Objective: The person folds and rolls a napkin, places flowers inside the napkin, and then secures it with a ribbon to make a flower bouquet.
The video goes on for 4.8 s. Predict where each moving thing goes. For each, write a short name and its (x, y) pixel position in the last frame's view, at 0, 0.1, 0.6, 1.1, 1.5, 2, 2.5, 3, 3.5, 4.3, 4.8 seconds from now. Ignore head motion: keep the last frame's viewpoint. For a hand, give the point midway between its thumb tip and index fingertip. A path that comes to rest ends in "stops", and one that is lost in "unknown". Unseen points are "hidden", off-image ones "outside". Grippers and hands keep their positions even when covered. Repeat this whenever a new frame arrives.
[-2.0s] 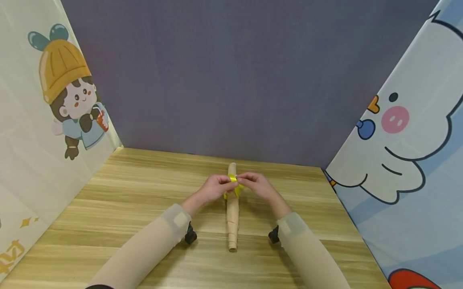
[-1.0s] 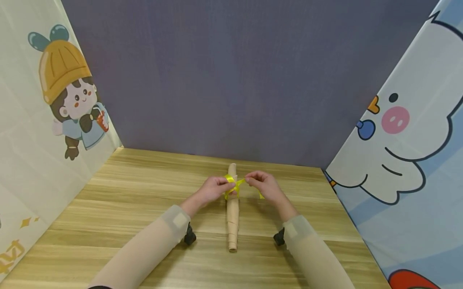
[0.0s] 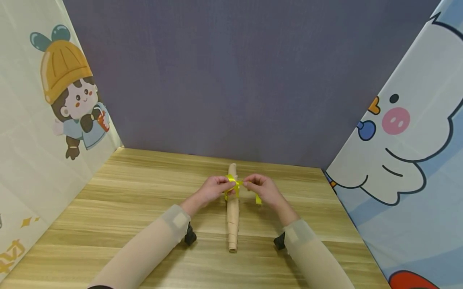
right hand: (245, 184) (245, 184) (243, 183) (242, 182) (241, 182) (242, 182) (236, 190) (239, 190) stops

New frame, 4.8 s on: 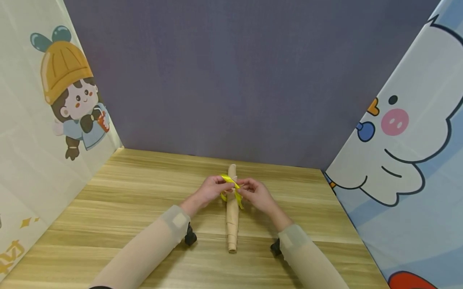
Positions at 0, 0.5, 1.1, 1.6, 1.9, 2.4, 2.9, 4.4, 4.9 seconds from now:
yellow ribbon: (234, 185) (235, 185) (235, 185) (236, 186) (235, 184) (234, 187) (232, 192) (232, 196) (233, 196)
left hand: (236, 186) (236, 184) (236, 186) (237, 185) (235, 181) (226, 183) (218, 188) (209, 193) (208, 190)
right hand: (239, 188) (244, 187) (242, 184) (243, 185) (244, 185) (249, 188) (257, 192) (270, 200) (273, 195)

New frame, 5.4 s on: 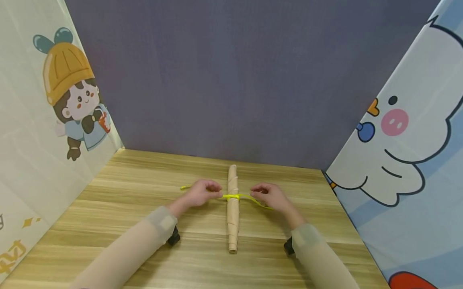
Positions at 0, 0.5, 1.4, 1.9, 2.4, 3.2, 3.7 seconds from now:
right hand: (253, 193) (242, 196) (242, 198) (245, 198) (247, 198) stops

